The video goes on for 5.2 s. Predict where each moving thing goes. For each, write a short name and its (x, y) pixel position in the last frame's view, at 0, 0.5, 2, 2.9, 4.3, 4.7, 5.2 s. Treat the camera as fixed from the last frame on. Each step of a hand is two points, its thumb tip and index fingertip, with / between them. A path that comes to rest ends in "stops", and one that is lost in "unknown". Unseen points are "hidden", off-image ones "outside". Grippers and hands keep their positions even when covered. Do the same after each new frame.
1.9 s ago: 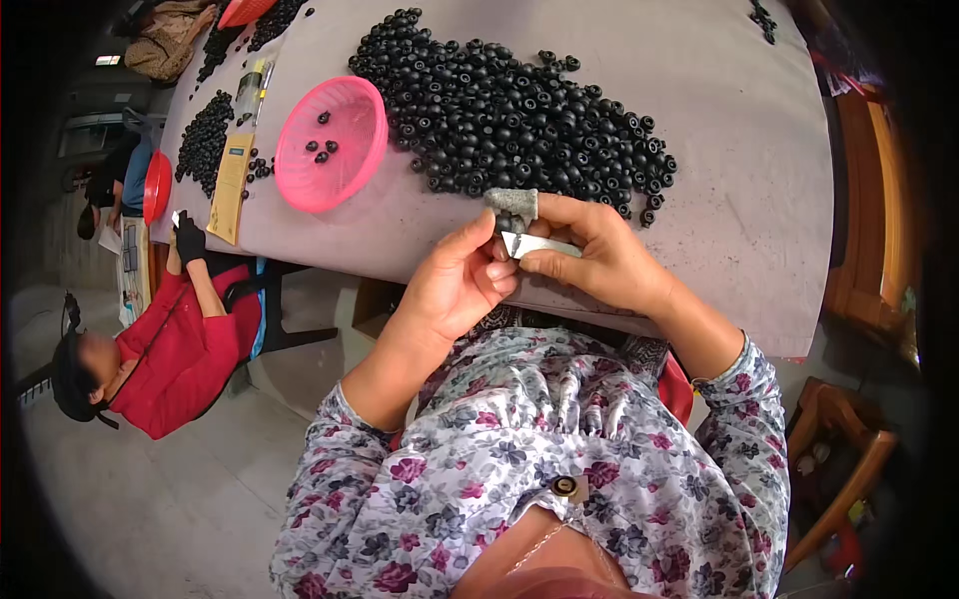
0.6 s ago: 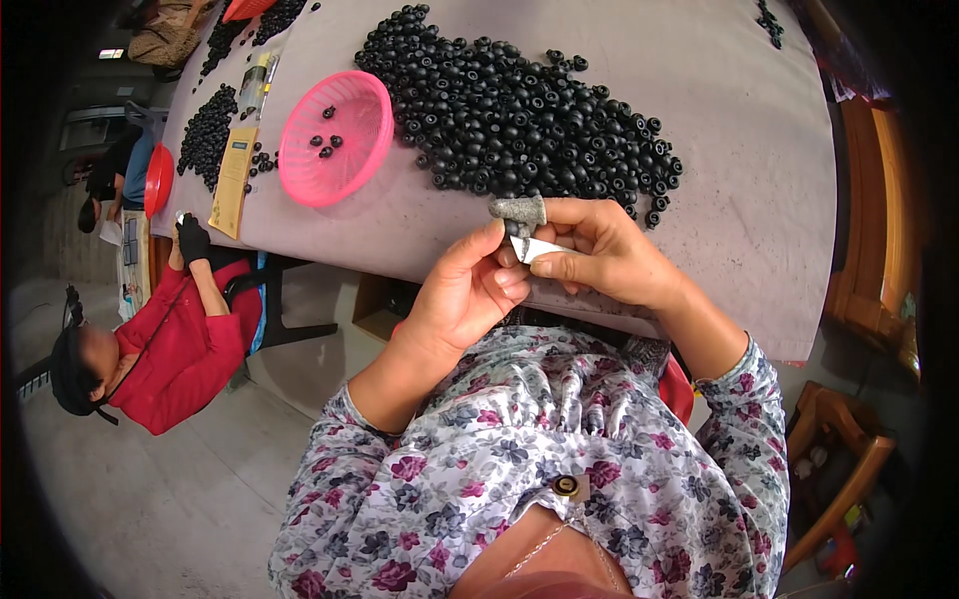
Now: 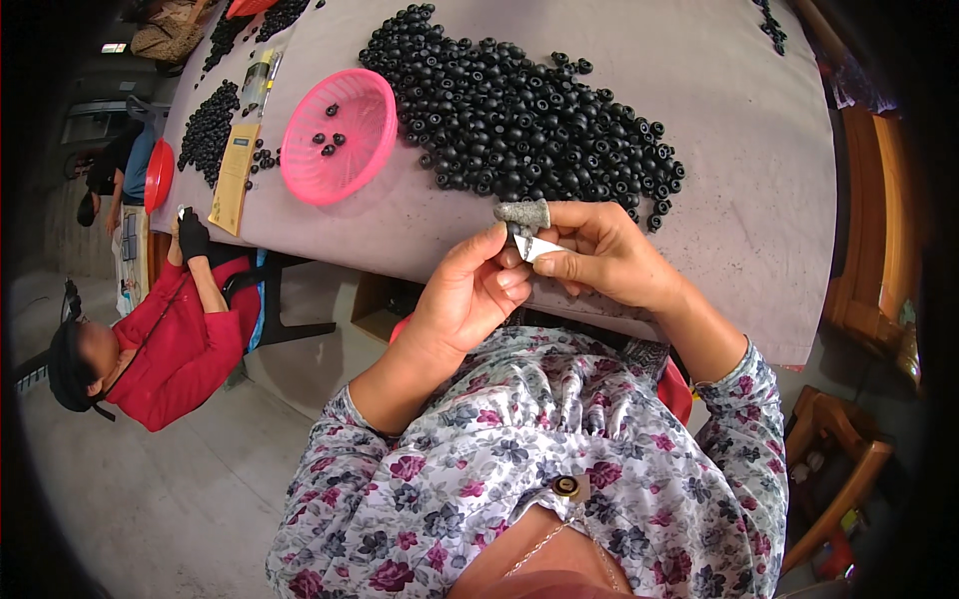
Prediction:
small blade with white handle: (535, 247) (534, 250) (579, 177) (536, 244) (533, 247) (537, 240) (534, 251)
black bead: (517, 231) (515, 239) (350, 115) stops
black bead: hidden hidden (574, 257) (521, 223) (517, 236) stops
left hand: (489, 221)/(529, 228) (491, 227)/(512, 241) (574, 273)/(560, 259) (493, 207)/(521, 219) (492, 219)/(538, 232) (490, 223)/(537, 229) (496, 224)/(526, 240)
right hand: (535, 260)/(510, 222) (538, 260)/(513, 235) (576, 188)/(555, 165) (538, 258)/(513, 222) (537, 261)/(517, 249) (541, 254)/(519, 243) (537, 263)/(515, 249)

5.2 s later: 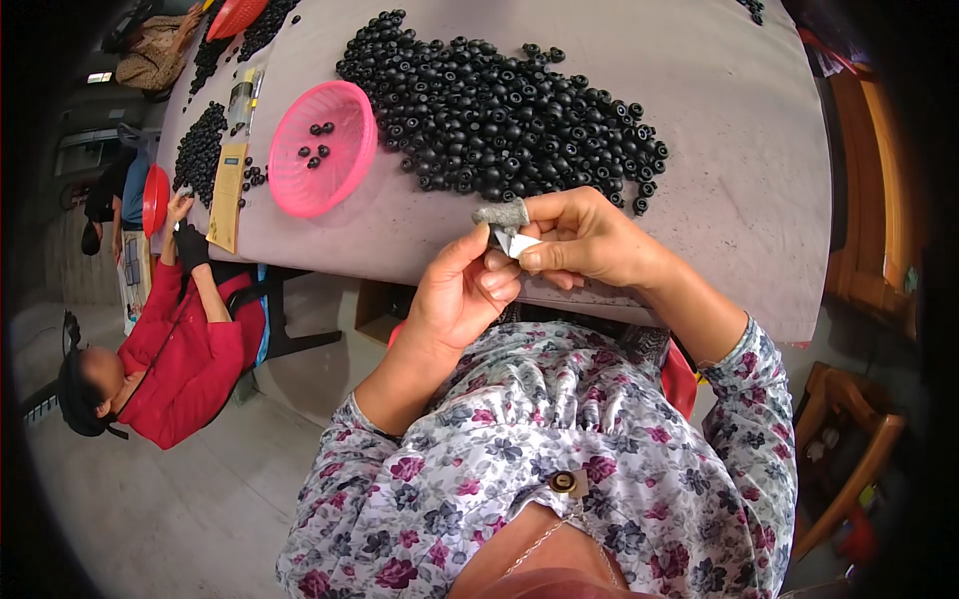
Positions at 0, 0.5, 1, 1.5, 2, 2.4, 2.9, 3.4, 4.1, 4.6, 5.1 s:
small blade with white handle: (517, 244) (521, 228) (520, 233) (520, 231) (517, 235) (518, 239) (519, 239) (517, 239) (519, 239) (519, 228) (530, 202)
black bead: hidden hidden hidden (429, 206) (440, 203) (488, 217) (496, 220) (498, 226) (499, 222) (499, 229) hidden
left hand: (478, 221)/(509, 234) (307, 155)/(296, 165) (430, 191)/(410, 196) (429, 220)/(407, 218) (447, 205)/(442, 207) (460, 208)/(484, 218) (472, 209)/(508, 214) (476, 217)/(512, 217) (473, 214)/(506, 216) (478, 222)/(511, 226) (374, 175)/(363, 174)
right hand: (520, 256)/(498, 244) (521, 243)/(505, 235) (523, 251)/(515, 249) (521, 248)/(511, 246) (519, 251)/(499, 234) (520, 258)/(490, 208) (520, 257)/(494, 221) (521, 251)/(499, 236) (523, 256)/(498, 231) (522, 241)/(507, 233) (532, 218)/(522, 217)

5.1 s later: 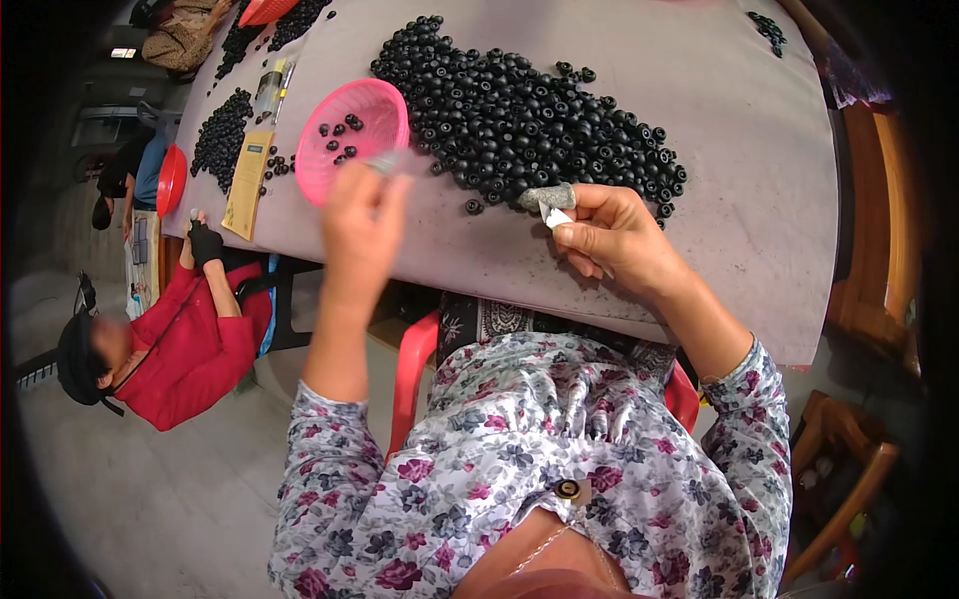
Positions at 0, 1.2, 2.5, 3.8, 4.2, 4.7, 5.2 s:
small blade with white handle: (553, 216) (542, 233) (540, 247) (544, 227) (556, 211) stops
black bead: (474, 207) (508, 215) (526, 229) (490, 228) hidden hidden hidden
black bead: hidden hidden hidden hidden (494, 196) (502, 203) (500, 215)
left hand: (402, 177)/(390, 175) (502, 218)/(501, 226) (498, 220)/(530, 231) (463, 224)/(485, 230) (373, 159)/(363, 171) (495, 211)/(480, 206) (501, 228)/(483, 218)
right hand: (554, 231)/(545, 229) (543, 250)/(521, 211) (542, 263)/(524, 240) (544, 241)/(526, 235) (557, 226)/(538, 216) (555, 224)/(545, 228) (554, 225)/(542, 226)

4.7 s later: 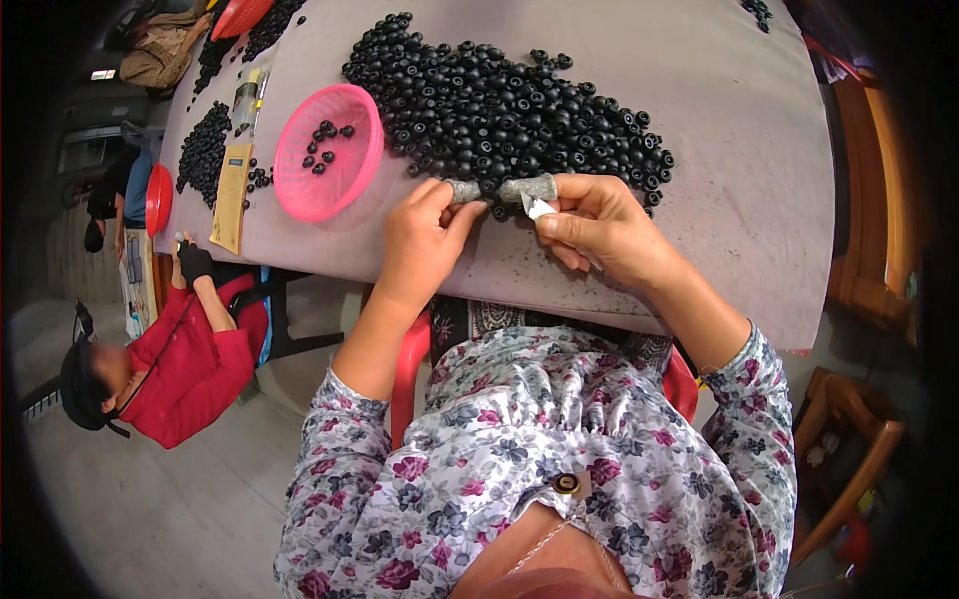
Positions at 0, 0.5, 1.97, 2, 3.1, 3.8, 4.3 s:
small blade with white handle: (538, 208) (533, 207) (527, 244) (526, 244) (528, 240) (531, 230) (532, 231)
black bead: (482, 199) (481, 212) (510, 228) (510, 228) (511, 226) (330, 169) hidden
left hand: (478, 207)/(463, 203) (485, 224)/(466, 215) (482, 220)/(510, 230) (481, 220)/(512, 229) (481, 216)/(514, 219) (332, 168)/(335, 173) (443, 181)/(427, 182)
right hand: (537, 218)/(528, 222) (536, 220)/(525, 221) (531, 258)/(500, 228) (531, 258)/(500, 228) (532, 257)/(505, 233) (533, 248)/(515, 237) (533, 247)/(516, 241)

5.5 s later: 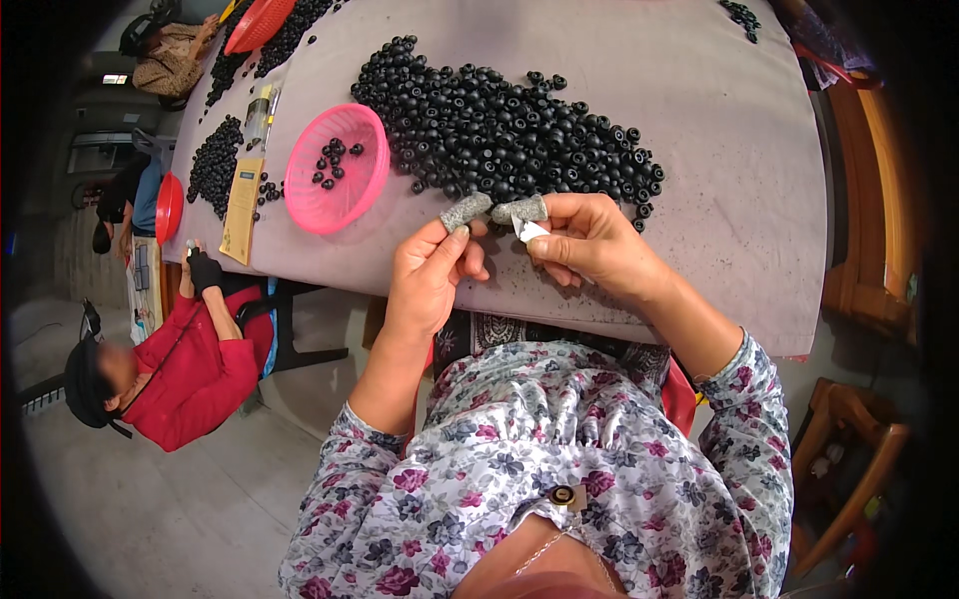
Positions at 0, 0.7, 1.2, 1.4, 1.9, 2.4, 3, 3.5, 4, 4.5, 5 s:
small blade with white handle: (529, 229) (523, 248) (521, 251) (518, 258) (527, 225) (529, 226) (519, 261) (522, 265) (519, 261) (519, 259) (523, 250)
black bead: (478, 228) (485, 232) (483, 233) (499, 234) (512, 244) (517, 251) (503, 240) (505, 246) (497, 244) (500, 246) (503, 252)
left hand: (462, 229)/(479, 217) (465, 224)/(488, 224) (466, 229)/(480, 217) (474, 223)/(495, 215) (501, 245)/(504, 227) (515, 259)/(514, 230) (478, 235)/(505, 226) (480, 237)/(514, 237) (474, 236)/(508, 227) (476, 238)/(513, 239) (480, 240)/(517, 248)
right hand: (530, 243)/(507, 231) (524, 260)/(510, 257) (521, 263)/(497, 233) (518, 269)/(494, 221) (528, 241)/(507, 204) (527, 241)/(506, 206) (518, 272)/(498, 233) (522, 282)/(492, 237) (520, 276)/(494, 243) (523, 273)/(496, 246) (527, 263)/(504, 252)

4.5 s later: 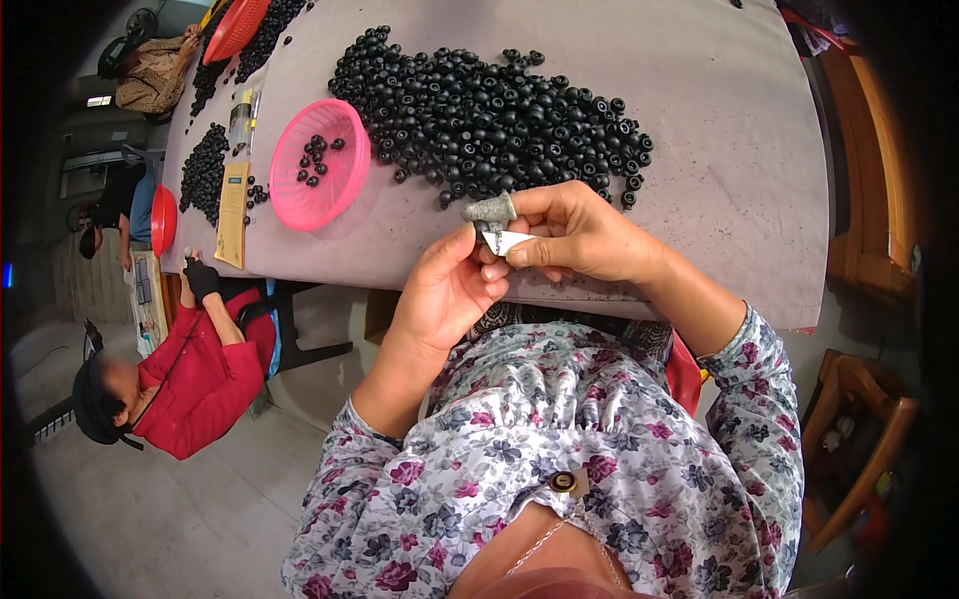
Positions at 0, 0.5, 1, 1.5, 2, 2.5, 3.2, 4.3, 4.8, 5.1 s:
black bead: (485, 229) (489, 235) (457, 237) hidden hidden hidden hidden hidden hidden hidden
black bead: (445, 198) (445, 198) (445, 198) (445, 198) (451, 219) (482, 228) stops
left hand: (460, 223)/(499, 221) (464, 224)/(504, 229) (437, 233)/(453, 238) (432, 202)/(415, 200) (454, 223)/(451, 217) (464, 233)/(484, 234) (455, 221)/(481, 232) (460, 220)/(477, 233) stops

